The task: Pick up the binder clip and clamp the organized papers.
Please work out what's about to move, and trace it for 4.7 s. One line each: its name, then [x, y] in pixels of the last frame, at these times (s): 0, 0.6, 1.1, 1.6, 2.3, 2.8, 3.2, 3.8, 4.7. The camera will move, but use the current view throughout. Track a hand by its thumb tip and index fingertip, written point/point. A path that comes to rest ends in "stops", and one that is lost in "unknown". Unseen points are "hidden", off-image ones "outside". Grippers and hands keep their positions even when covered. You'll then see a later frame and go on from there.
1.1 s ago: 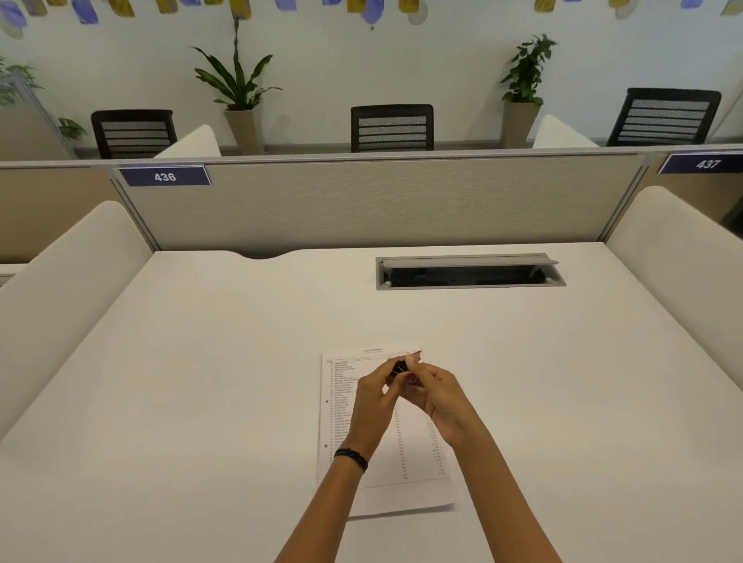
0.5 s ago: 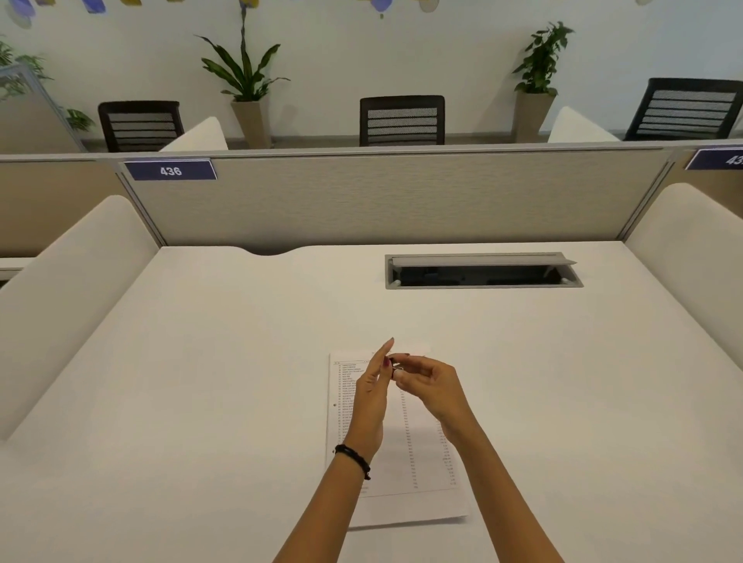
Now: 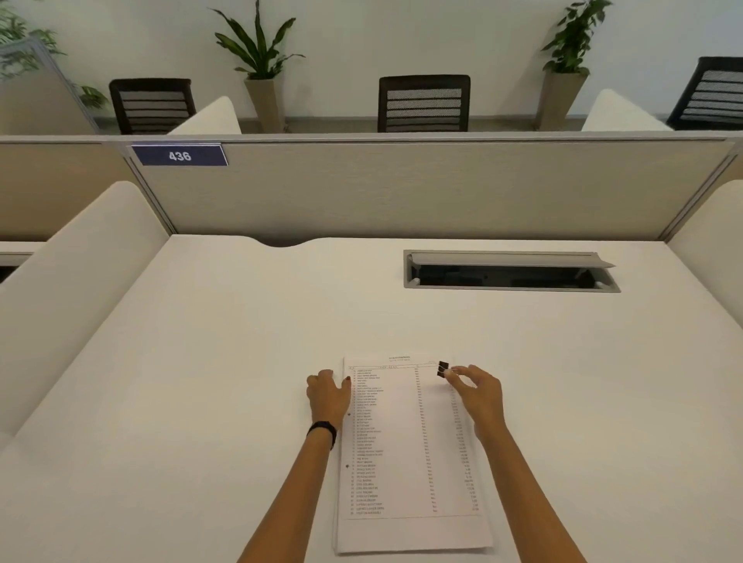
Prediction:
black binder clip: [443, 369] [427, 386] [432, 377] [374, 344] [376, 340] [377, 347] [361, 341] [358, 312] [328, 251]
stack of printed papers: [409, 447] [409, 447] [409, 448] [406, 442] [404, 440] [403, 444] [404, 441] [412, 408] [358, 303]
left hand: [348, 378]/[333, 373] [360, 377]/[344, 379] [356, 369]/[345, 364] [351, 361]/[353, 364] [359, 357]/[361, 359] [360, 358]/[363, 359] [348, 358]/[349, 357] [344, 368]/[348, 357] [313, 328]/[311, 314]
right hand: [443, 371]/[445, 373] [428, 388]/[434, 388] [434, 382]/[440, 375] [379, 345]/[378, 335] [382, 334]/[382, 330] [382, 350]/[376, 334] [458, 367]/[485, 345] [448, 424]/[450, 409] [390, 312]/[397, 300]

